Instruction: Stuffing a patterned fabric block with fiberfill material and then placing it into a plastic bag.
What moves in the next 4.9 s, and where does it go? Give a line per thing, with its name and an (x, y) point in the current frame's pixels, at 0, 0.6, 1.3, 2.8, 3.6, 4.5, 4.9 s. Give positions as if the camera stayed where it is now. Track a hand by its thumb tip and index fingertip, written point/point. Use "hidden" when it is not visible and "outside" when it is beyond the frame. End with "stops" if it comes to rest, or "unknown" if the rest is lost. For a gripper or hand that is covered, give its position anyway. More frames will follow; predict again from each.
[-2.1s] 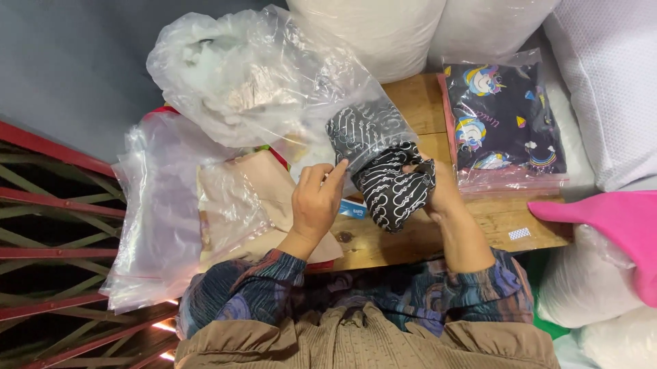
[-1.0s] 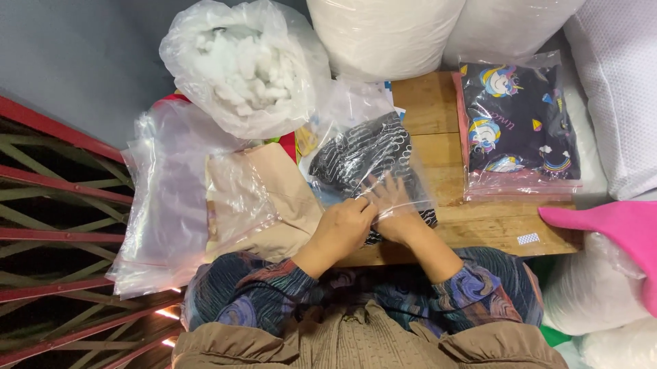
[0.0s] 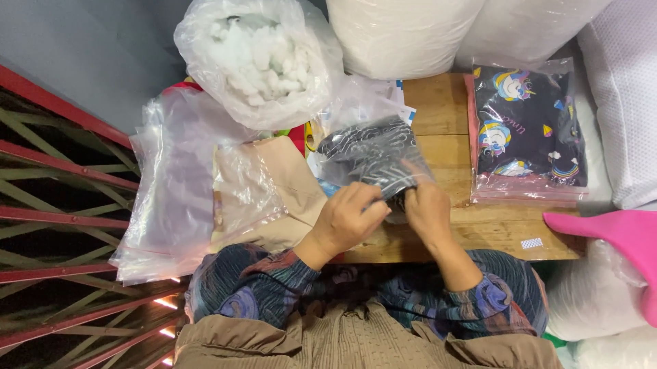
black and white patterned fabric: (373, 162) (372, 171) (372, 173) (372, 176) (368, 179) (350, 180) (367, 151)
clear plastic zip bag: (370, 141) (368, 147) (365, 149) (368, 156) (368, 164) (351, 182) (368, 155)
left hand: (386, 201)/(378, 208) (343, 173)/(334, 179) (350, 224)/(353, 195) (371, 223)/(366, 212) (368, 248)/(366, 238) (392, 234)/(407, 216) (394, 228)/(415, 210)
right hand: (413, 193)/(402, 164) (377, 210)/(363, 200) (360, 219)/(355, 193) (373, 230)/(371, 207) (326, 185)/(325, 156) (342, 198)/(330, 173) (343, 155)/(349, 123)

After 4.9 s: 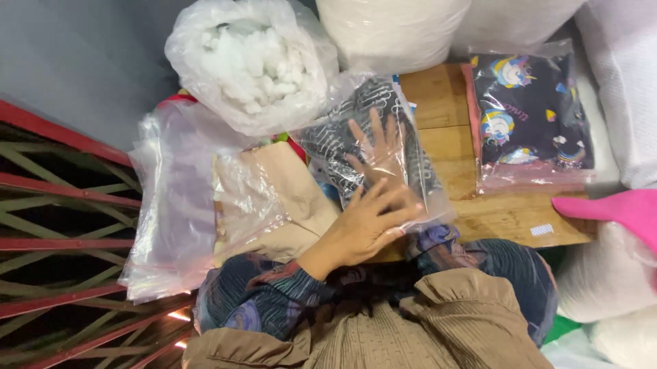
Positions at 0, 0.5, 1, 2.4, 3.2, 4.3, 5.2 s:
black and white patterned fabric: (370, 149) (378, 167) (419, 136) (379, 161) (380, 154) (378, 151) (378, 176)
clear plastic zip bag: (372, 154) (379, 162) (427, 141) (377, 156) (377, 151) (382, 166) (387, 202)
left hand: (401, 229)/(423, 210) (367, 244)/(376, 203) (399, 206)/(425, 200) (372, 225)/(371, 216) (373, 226)/(374, 221) (387, 221)/(389, 206) (319, 151)/(318, 156)
right hand: (346, 154)/(350, 121) (380, 225)/(381, 188) (418, 160)/(442, 123) (364, 223)/(350, 199) (328, 167)/(323, 142) (365, 191)/(358, 165) (363, 243)/(360, 236)

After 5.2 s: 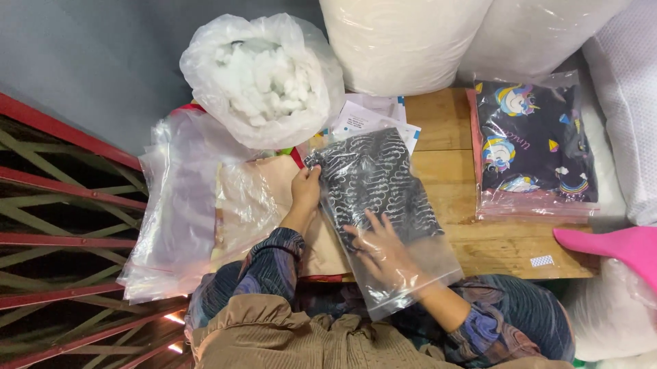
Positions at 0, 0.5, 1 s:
left hand: (319, 166)/(318, 170) (340, 170)/(314, 153) (398, 229)/(384, 189)
right hand: (355, 256)/(353, 250) (368, 258)/(366, 224) (381, 262)/(386, 228)

